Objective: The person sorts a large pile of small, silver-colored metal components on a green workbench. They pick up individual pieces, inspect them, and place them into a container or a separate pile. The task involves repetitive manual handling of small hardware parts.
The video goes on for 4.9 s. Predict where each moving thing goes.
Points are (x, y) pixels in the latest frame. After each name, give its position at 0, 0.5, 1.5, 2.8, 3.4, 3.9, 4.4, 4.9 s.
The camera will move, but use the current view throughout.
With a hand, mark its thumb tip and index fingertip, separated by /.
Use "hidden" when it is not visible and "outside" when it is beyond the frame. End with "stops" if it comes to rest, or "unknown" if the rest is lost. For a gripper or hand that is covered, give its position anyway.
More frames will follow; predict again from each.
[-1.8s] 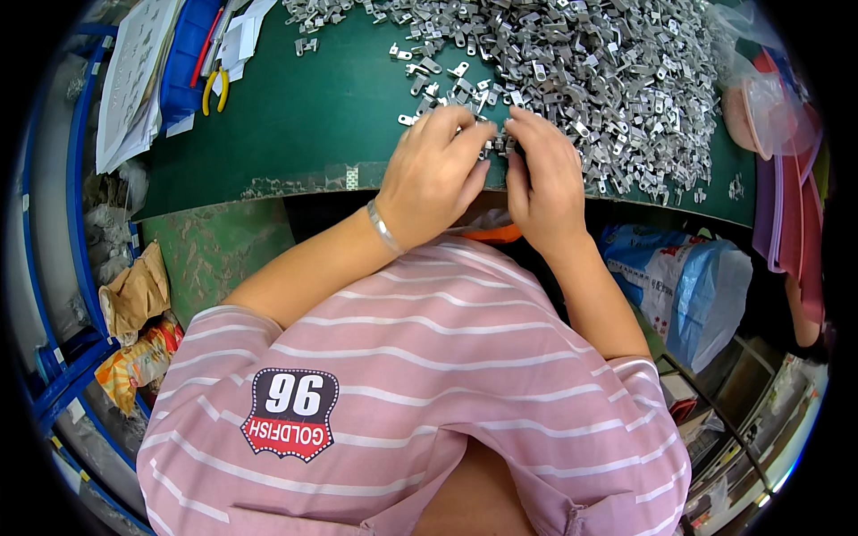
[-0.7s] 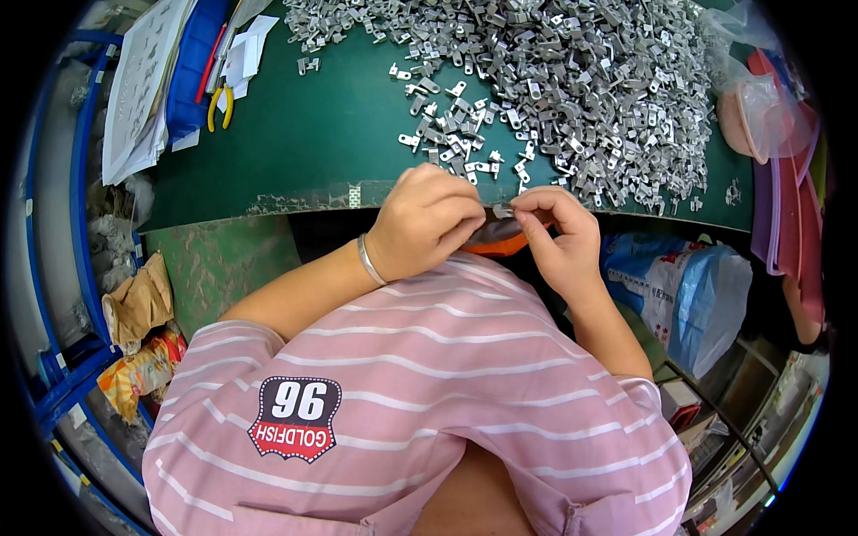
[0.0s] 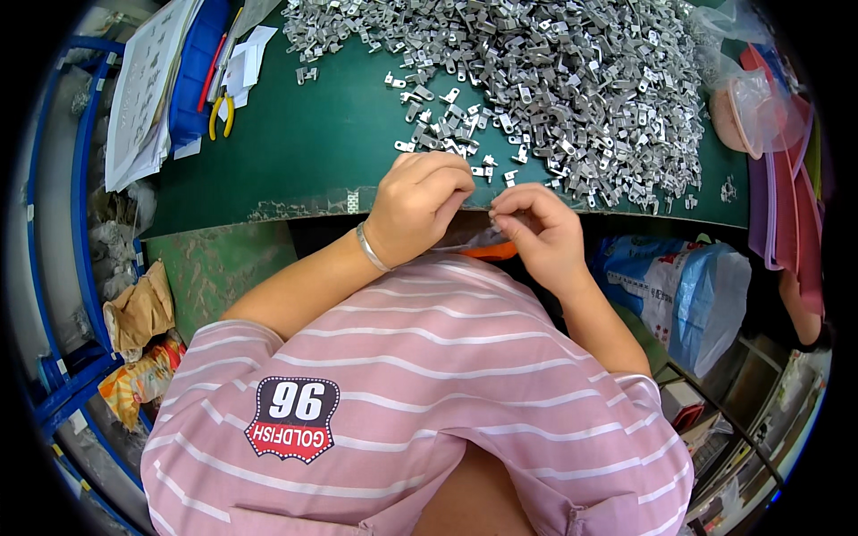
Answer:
small silver metal bracket: hidden hidden hidden hidden (453, 182) (462, 215) hidden hidden
left hand: (461, 193)/(465, 189) (476, 193)/(489, 176) (459, 183)/(476, 175) (466, 224)/(468, 215) (447, 187)/(446, 175) (450, 215)/(455, 209) (441, 176)/(447, 157) (457, 229)/(469, 208)
right hand: (500, 218)/(502, 209) (495, 233)/(490, 222) (513, 257)/(505, 252) (505, 222)/(499, 211) (489, 190)/(486, 174) (495, 194)/(495, 185) (480, 179)/(479, 172) (473, 234)/(473, 222)

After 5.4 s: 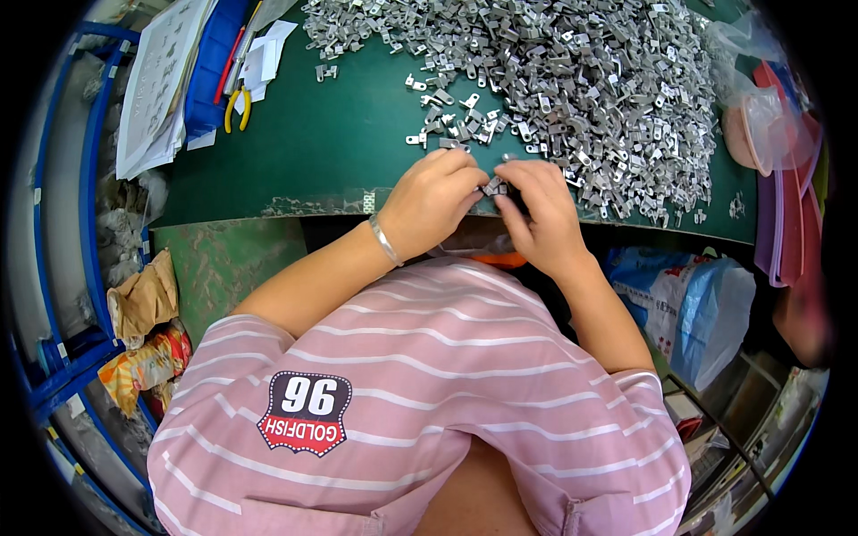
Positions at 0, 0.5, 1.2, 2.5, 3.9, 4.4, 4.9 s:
left hand: (471, 192)/(481, 175) (470, 202)/(475, 184) (482, 215)/(485, 182) (449, 176)/(459, 168) (471, 198)/(470, 178) (479, 198)/(482, 185) (483, 221)/(487, 193)
right hand: (505, 194)/(503, 169) (507, 197)/(509, 176) (513, 183)/(510, 163) (513, 197)/(513, 180) (507, 201)/(496, 183) (519, 188)/(515, 169) (517, 206)/(521, 195)

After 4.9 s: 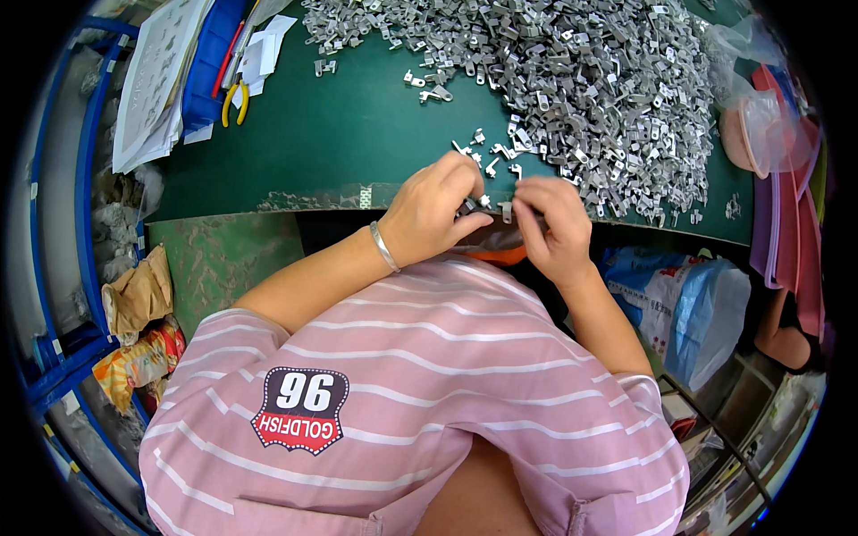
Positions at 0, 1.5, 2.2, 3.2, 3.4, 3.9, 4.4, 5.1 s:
small silver metal bracket: hidden hidden hidden hidden hidden hidden (468, 183) (474, 218)
left hand: (479, 218)/(484, 190) (475, 179)/(479, 164) (474, 153)/(484, 141) (346, 63)/(338, 32) (341, 33)/(328, 16) (456, 99)/(451, 77) (466, 188)/(461, 173) (464, 215)/(470, 203)
right hand: (514, 203)/(518, 192) (506, 193)/(505, 180) (518, 175)/(511, 155) (440, 119)/(438, 89) (402, 72)/(408, 55) (460, 170)/(447, 146) (499, 187)/(496, 167) (498, 175)/(504, 166)

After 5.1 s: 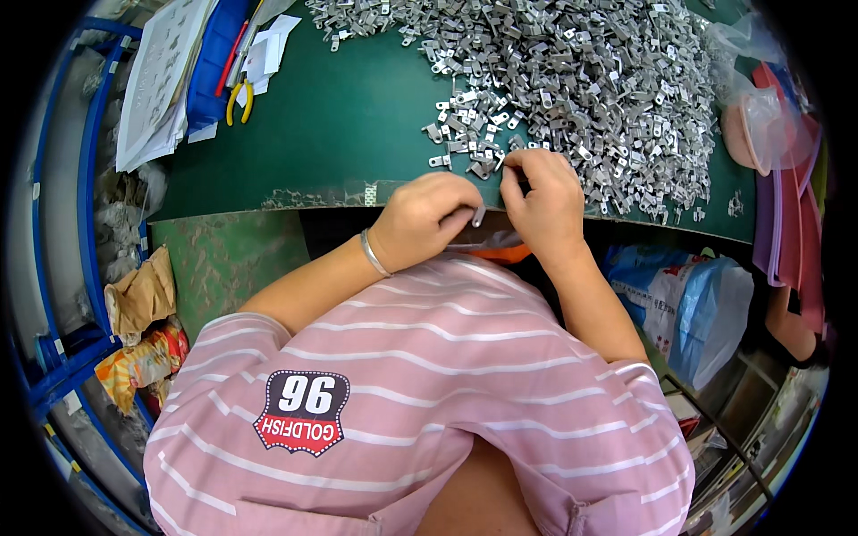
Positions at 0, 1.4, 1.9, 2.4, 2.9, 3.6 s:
left hand: (468, 212)/(475, 200) (482, 232)/(481, 217) (454, 173)/(456, 156) (463, 163)/(467, 137) (462, 180)/(468, 157) (471, 219)/(472, 203)
right hand: (502, 173)/(507, 164) (507, 219)/(505, 206) (491, 190)/(493, 181) (494, 164)/(484, 139) (498, 191)/(495, 169) (506, 218)/(507, 195)

